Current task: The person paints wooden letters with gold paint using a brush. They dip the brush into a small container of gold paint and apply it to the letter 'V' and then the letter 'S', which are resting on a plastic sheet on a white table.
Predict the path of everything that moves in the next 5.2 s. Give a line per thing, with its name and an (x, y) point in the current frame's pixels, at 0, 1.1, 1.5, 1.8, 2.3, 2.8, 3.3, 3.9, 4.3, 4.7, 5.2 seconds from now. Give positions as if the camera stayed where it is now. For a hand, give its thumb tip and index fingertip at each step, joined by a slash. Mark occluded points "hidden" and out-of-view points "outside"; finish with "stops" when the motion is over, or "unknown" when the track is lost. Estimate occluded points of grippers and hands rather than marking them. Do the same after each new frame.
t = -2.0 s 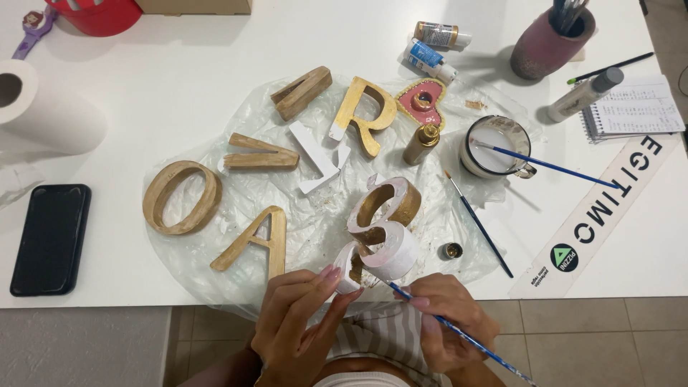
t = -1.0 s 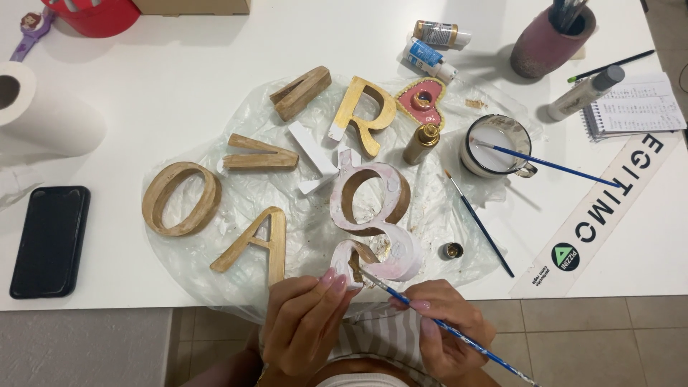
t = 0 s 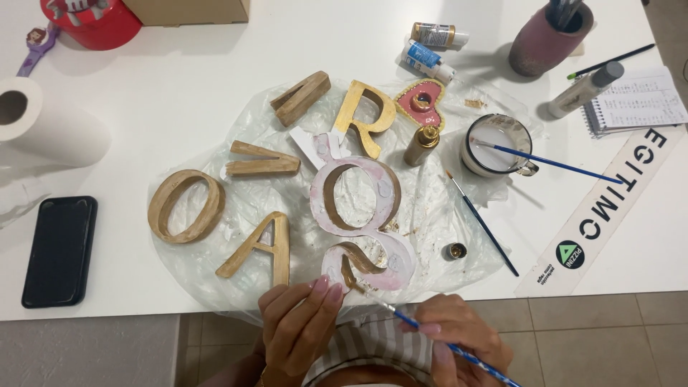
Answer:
white and gold curvy wooden letter: (361, 231) (376, 229) (381, 230) (381, 230) (378, 229) (375, 229) (376, 229) (375, 228) stops
paint-stained blue paintbrush: (441, 341) (459, 327) (461, 328) (459, 328) (462, 333) (460, 328) (443, 332) (417, 328) (415, 329) (417, 329) (439, 325)
left hand: (338, 284)/(338, 293) (351, 284)/(336, 284) (354, 284)/(340, 282) (352, 284)/(339, 281) (348, 281)/(337, 278) (344, 281)/(333, 278) (349, 281)/(335, 278) stops
right hand: (438, 335)/(425, 331) (445, 323)/(434, 314) (447, 323)/(433, 314) (442, 323)/(430, 314) (444, 327)/(431, 319) (442, 322)/(429, 313) (422, 320)/(411, 310) (401, 327)/(396, 309) (402, 333)/(397, 310) (406, 328)/(401, 315) (417, 313)/(406, 298)

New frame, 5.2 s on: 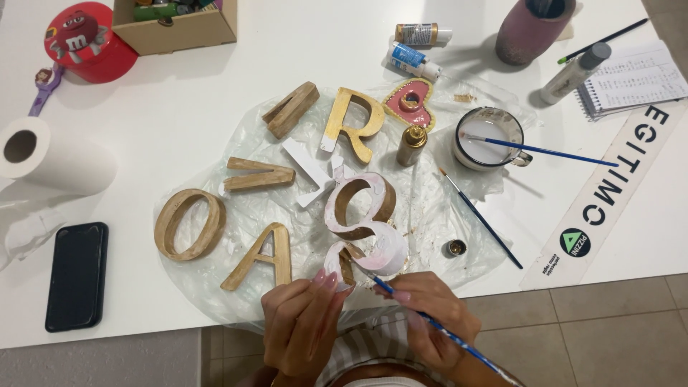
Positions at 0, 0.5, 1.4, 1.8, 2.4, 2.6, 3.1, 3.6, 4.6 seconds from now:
white and gold curvy wooden letter: (362, 228) (357, 228) (364, 241) (371, 240) (363, 236) (364, 234) (364, 227) stops
paint-stained blue paintbrush: (434, 322) (458, 338) (473, 331) (455, 338) (439, 333) (405, 336) (385, 327) stops
left hand: (345, 281)/(332, 283) (338, 282)/(328, 282) (344, 308)/(347, 294) (351, 305)/(350, 298) (345, 297)/(345, 292) (337, 307)/(346, 287) (351, 287)/(344, 285) (351, 279)/(341, 280) (347, 279)/(338, 275)
right hand: (412, 311)/(400, 298) (452, 332)/(438, 335) (413, 306)/(405, 297) (398, 306)/(395, 302) (406, 311)/(402, 300) (385, 327)/(387, 307) (388, 322)/(386, 322) (384, 329)/(387, 335) (393, 311)/(390, 326)

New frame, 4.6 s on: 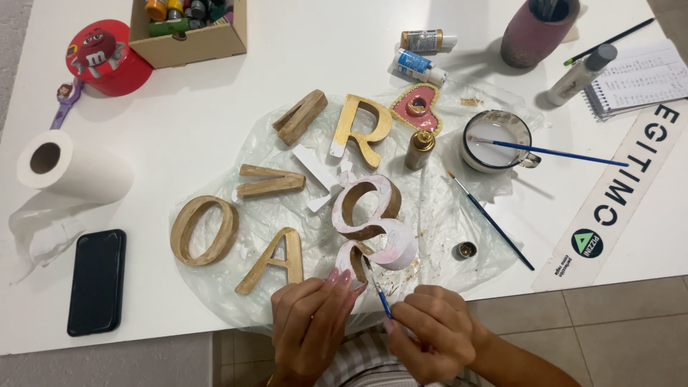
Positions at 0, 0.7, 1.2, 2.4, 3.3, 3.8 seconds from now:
paint-stained blue paintbrush: (393, 326) (449, 315) (454, 295) (439, 318) (408, 319) (407, 324)
left hand: (355, 283)/(347, 279) (345, 277)/(325, 278) (346, 277)/(327, 274) stops
right hand: (402, 314)/(399, 329) (426, 304)/(415, 298) (435, 292)/(425, 288) (421, 305)/(408, 297) (405, 311)/(392, 300) (399, 313)/(390, 303)

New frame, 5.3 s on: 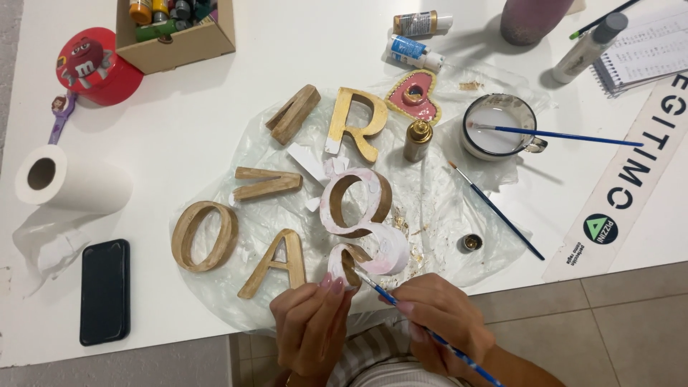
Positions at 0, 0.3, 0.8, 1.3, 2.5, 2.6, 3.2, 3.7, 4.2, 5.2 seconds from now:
white and gold curvy wooden letter: (361, 228) (359, 232) (362, 235) (348, 229) (372, 235) stops
paint-stained blue paintbrush: (428, 329) (474, 322) (488, 305) (468, 327) (420, 332) (430, 331) (424, 338) (424, 336) (428, 332) (416, 333)
left hand: (350, 282)/(339, 284) (350, 283)/(343, 288) (344, 291)/(349, 293) (346, 280)/(340, 278) (366, 284)/(346, 274) stops
right hand: (416, 317)/(402, 310) (461, 314)/(444, 300) (446, 286)/(434, 272) (450, 316)/(435, 310) (406, 332)/(412, 326) (419, 334)/(425, 322) (416, 340)/(421, 335) (417, 339)/(426, 330) (422, 334)/(426, 325) (404, 322)/(411, 323)

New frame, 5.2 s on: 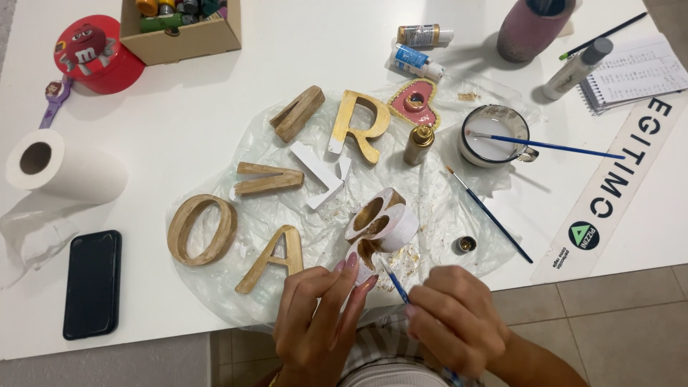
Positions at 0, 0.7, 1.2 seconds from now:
paint-stained blue paintbrush: (420, 320) (466, 323) (446, 323)
right hand: (409, 309)/(414, 311) (444, 317)/(442, 303) (440, 310)/(430, 326)

